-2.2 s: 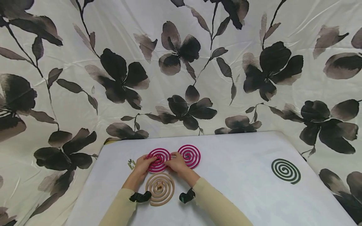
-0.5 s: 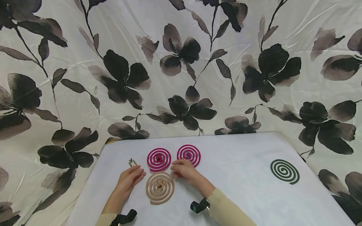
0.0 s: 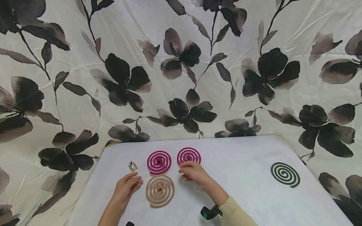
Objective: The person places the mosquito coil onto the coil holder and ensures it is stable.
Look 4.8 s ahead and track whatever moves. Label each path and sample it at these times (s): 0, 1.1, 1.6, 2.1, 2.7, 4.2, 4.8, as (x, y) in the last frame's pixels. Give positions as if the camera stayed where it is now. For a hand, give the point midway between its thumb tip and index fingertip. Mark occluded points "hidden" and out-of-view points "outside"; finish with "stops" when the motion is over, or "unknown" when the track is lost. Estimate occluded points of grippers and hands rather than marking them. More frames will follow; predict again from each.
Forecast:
left hand: (134, 173) (123, 179) (123, 174) (124, 170) (124, 166) (127, 168) (128, 169)
right hand: (175, 167) (217, 163) (238, 166) (258, 167) (279, 164) (288, 165) (290, 170)

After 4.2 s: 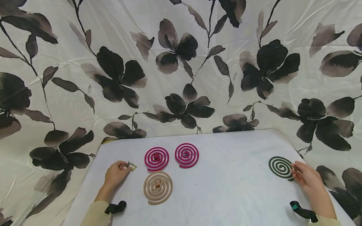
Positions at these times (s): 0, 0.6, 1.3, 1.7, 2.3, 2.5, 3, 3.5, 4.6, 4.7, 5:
small metal coil holder: (132, 166) (132, 167) (132, 168) (131, 169) (130, 174) (131, 173) (131, 173) (132, 172) (135, 171) stops
left hand: (124, 165) (125, 166) (128, 167) (127, 168) (127, 172) (127, 173) (127, 172) (127, 171) (131, 171) (131, 170) (126, 168)
right hand: (286, 160) (287, 165) (280, 165) (280, 166) (280, 167) (280, 167) (278, 165) stops

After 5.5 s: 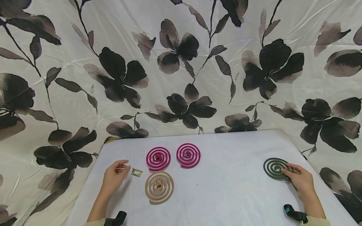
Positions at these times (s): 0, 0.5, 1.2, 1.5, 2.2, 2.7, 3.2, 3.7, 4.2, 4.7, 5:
green spiral mosquito coil: (277, 169) (277, 169) (276, 169) (275, 169) (271, 170) (268, 170) (263, 170) (257, 171) (254, 171) (251, 172) (251, 172)
left hand: (125, 163) (136, 162) (158, 161) (162, 164) (166, 168) (168, 170) (172, 173) (179, 172) (184, 173) (190, 174) (195, 173)
right hand: (276, 167) (274, 167) (274, 167) (276, 166) (273, 168) (268, 168) (263, 169) (257, 169) unknown

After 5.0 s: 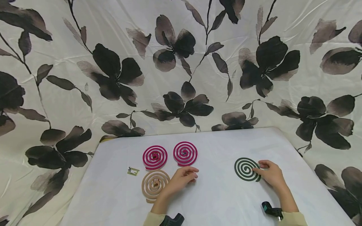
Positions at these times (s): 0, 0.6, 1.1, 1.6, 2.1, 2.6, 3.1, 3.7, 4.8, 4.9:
green spiral mosquito coil: (247, 169) (243, 169) (243, 170) (243, 169) (243, 169) (244, 170) (245, 170) (236, 167) (220, 169) (219, 169)
left hand: (192, 172) (202, 168) (209, 167) (215, 167) (222, 167) (225, 167) (226, 169) (220, 164) (204, 166) (204, 166)
right hand: (251, 165) (246, 164) (248, 164) (247, 165) (247, 165) (248, 166) (248, 166) (239, 163) (223, 164) (222, 165)

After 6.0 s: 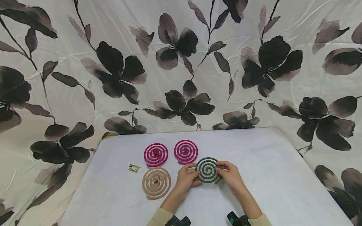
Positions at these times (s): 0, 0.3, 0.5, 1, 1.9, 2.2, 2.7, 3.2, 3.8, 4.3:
green spiral mosquito coil: (208, 170) (206, 170) (203, 170) (198, 170) (186, 170) (182, 171) (176, 172) (170, 173) (163, 173) (157, 174)
left hand: (193, 167) (191, 167) (188, 167) (183, 166) (172, 165) (169, 165) (163, 167) (156, 168) (149, 169) (143, 169)
right hand: (210, 165) (207, 165) (204, 166) (199, 165) (186, 167) (183, 168) (177, 169) (170, 169) (164, 168) (157, 169)

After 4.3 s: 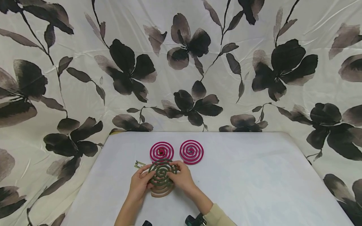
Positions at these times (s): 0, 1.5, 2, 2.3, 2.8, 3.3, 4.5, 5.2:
green spiral mosquito coil: (163, 173) (148, 169) (143, 167) (141, 165) (137, 163) (136, 158) stops
left hand: (149, 167) (136, 164) (131, 162) (129, 160) (128, 156) stops
right hand: (163, 168) (148, 165) (144, 163) (142, 161) (138, 158) (135, 155) stops

